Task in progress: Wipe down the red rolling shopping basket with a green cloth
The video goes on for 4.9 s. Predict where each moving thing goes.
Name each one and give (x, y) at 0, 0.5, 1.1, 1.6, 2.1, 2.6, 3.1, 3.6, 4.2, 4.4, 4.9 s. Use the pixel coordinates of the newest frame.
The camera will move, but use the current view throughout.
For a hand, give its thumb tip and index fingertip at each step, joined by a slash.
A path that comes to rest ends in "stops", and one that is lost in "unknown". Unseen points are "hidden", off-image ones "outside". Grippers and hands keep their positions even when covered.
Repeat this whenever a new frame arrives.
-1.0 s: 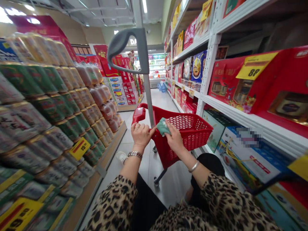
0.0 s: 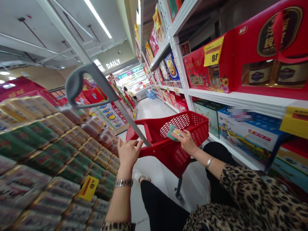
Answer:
red shopping cart with flag pole: (172, 141) (173, 139) (167, 142) (163, 140) (160, 141) (156, 143) (154, 139) stops
green cloth: (173, 133) (169, 130) (137, 114) (102, 69) (128, 106) (150, 134) (98, 62) (91, 92) (138, 114) (146, 118) (161, 122)
left hand: (136, 143)/(135, 150) (141, 137)/(138, 148) (134, 140)/(136, 149) (136, 138)/(138, 147) (137, 138)/(139, 146) (138, 138)/(138, 147) (142, 138)/(139, 145) (141, 138)/(139, 146) (142, 137)/(143, 144) (147, 136)/(146, 142) (139, 140)/(138, 137)
right hand: (174, 140)/(163, 136) (167, 138)/(158, 134) (143, 123)/(129, 117) (108, 88)/(87, 77) (130, 119)/(118, 116) (153, 141)/(143, 143) (109, 76)/(87, 63) (99, 112)/(84, 113) (139, 131)/(131, 132) (147, 133)/(139, 133) (163, 133)/(154, 135)

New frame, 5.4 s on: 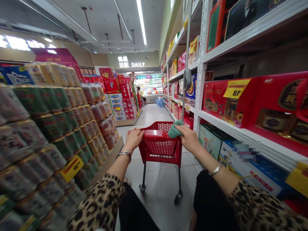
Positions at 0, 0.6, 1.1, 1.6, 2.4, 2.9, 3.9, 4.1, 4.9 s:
red shopping cart with flag pole: (160, 142) (164, 144) (161, 145) (158, 146) (156, 148) (155, 149) (151, 149) (152, 148) (154, 149)
green cloth: (176, 128) (160, 134) (175, 128) (161, 136) (155, 139) (179, 131) (157, 141) (165, 138) (181, 139)
left hand: (137, 134)/(137, 137) (145, 137)/(143, 143) (146, 137)/(144, 144) (144, 140)/(143, 147) (140, 141)/(139, 148) (137, 142)/(134, 150) (135, 143)/(136, 148) (132, 143)/(137, 151) (141, 147)/(141, 143)
right hand: (175, 137)/(167, 130) (155, 146)/(148, 142) (169, 138)/(166, 131) (157, 143)/(154, 139) (150, 147)/(144, 142) (178, 136)/(171, 131) (151, 151)/(144, 148) (161, 147)/(153, 144) (179, 147)/(171, 142)

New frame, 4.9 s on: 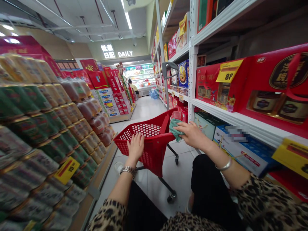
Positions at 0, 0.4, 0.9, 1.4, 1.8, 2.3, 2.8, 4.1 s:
red shopping cart with flag pole: (149, 141) (150, 140) (158, 139) (164, 140) (167, 142) (163, 145) (162, 146) (169, 139)
green cloth: (175, 128) (176, 125) (187, 122) (170, 135) (161, 148) (172, 142) (198, 122) (166, 149)
left hand: (136, 140)/(136, 136) (148, 144)/(146, 138) (146, 149)/(144, 141) (140, 155)/(138, 159) (143, 162)/(142, 162) (140, 164)/(137, 170) (142, 165)/(137, 171) (149, 167)/(147, 170)
right hand: (173, 137)/(165, 133) (170, 134)/(164, 133) (181, 131)/(174, 130) (161, 144)/(155, 144) (150, 161)/(145, 158) (165, 151)/(159, 149) (193, 131)/(185, 128) (162, 156)/(155, 155)

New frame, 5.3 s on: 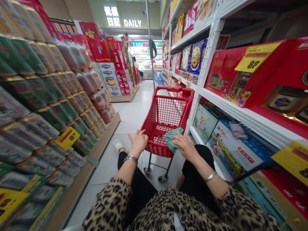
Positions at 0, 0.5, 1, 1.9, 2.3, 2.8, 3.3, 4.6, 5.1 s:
red shopping cart with flag pole: (166, 125) (160, 123) (151, 131) (153, 130) (158, 127) (158, 120) (158, 128) (139, 130) (136, 132)
green cloth: (173, 139) (172, 143) (167, 149) (169, 144) (168, 142) (176, 128) (172, 142) (166, 126) (145, 134)
left hand: (139, 138)/(143, 142) (151, 146)/(152, 147) (135, 156)/(138, 160) (147, 158)/(146, 157) (153, 145)/(149, 138) (160, 133)/(155, 131) (160, 144)/(158, 141) (119, 155)/(120, 142) (101, 160)/(108, 144)
right hand: (171, 146)/(163, 144) (165, 150)/(157, 145) (166, 155)/(159, 157) (167, 160)/(158, 154) (171, 153)/(162, 152) (174, 137)/(168, 133) (173, 152)/(165, 147) (165, 135)/(158, 131) (141, 141)/(136, 133)

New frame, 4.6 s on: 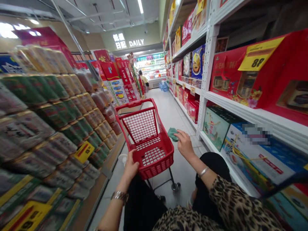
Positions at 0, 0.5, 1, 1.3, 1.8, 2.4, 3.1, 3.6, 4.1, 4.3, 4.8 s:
red shopping cart with flag pole: (145, 140) (143, 142) (147, 139) (147, 141) (148, 147) (154, 145) (153, 143) (156, 139) (154, 139) (154, 137) (161, 134)
green cloth: (172, 133) (151, 144) (158, 145) (152, 155) (164, 133) (175, 125) (173, 125) (155, 147) (182, 113) (178, 117) (140, 154)
left hand: (128, 167)/(128, 153) (111, 173)/(117, 156) (157, 167)/(154, 168) (146, 175)/(143, 182) (120, 177)/(114, 186) (129, 176)/(122, 184) (130, 174)/(123, 183) (126, 172)/(121, 181) (118, 166)/(114, 159) (116, 164)/(116, 162) (119, 161)/(121, 159)
right hand: (172, 144)/(164, 139) (148, 151)/(142, 144) (154, 152)/(150, 147) (152, 160)/(144, 156) (163, 136)/(155, 136) (171, 131)/(166, 125) (171, 131)/(165, 126) (151, 152)/(145, 151) (181, 118)/(174, 116) (176, 122)/(170, 120) (136, 162)/(132, 162)

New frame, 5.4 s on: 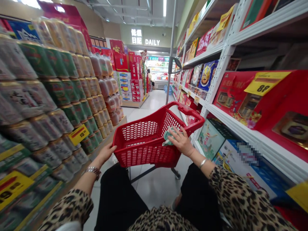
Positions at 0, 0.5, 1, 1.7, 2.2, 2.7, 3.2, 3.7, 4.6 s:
green cloth: (170, 135) (191, 128) (182, 129) (163, 144) (179, 131) (181, 126) (170, 126) (140, 135) (173, 122)
left hand: (111, 149)/(113, 147) (114, 136)/(112, 135) (162, 134)/(164, 132) (143, 134)/(146, 136) (142, 134)/(145, 129) (144, 140)/(143, 143) (125, 136)/(127, 131) (117, 135)/(118, 136) (117, 131)/(119, 131)
right hand: (166, 142)/(160, 141) (189, 134)/(183, 129) (183, 135)/(175, 130) (167, 150)/(154, 145) (173, 138)/(168, 129) (178, 132)/(173, 124) (169, 135)/(163, 124) (141, 139)/(131, 130) (170, 126)/(165, 121)

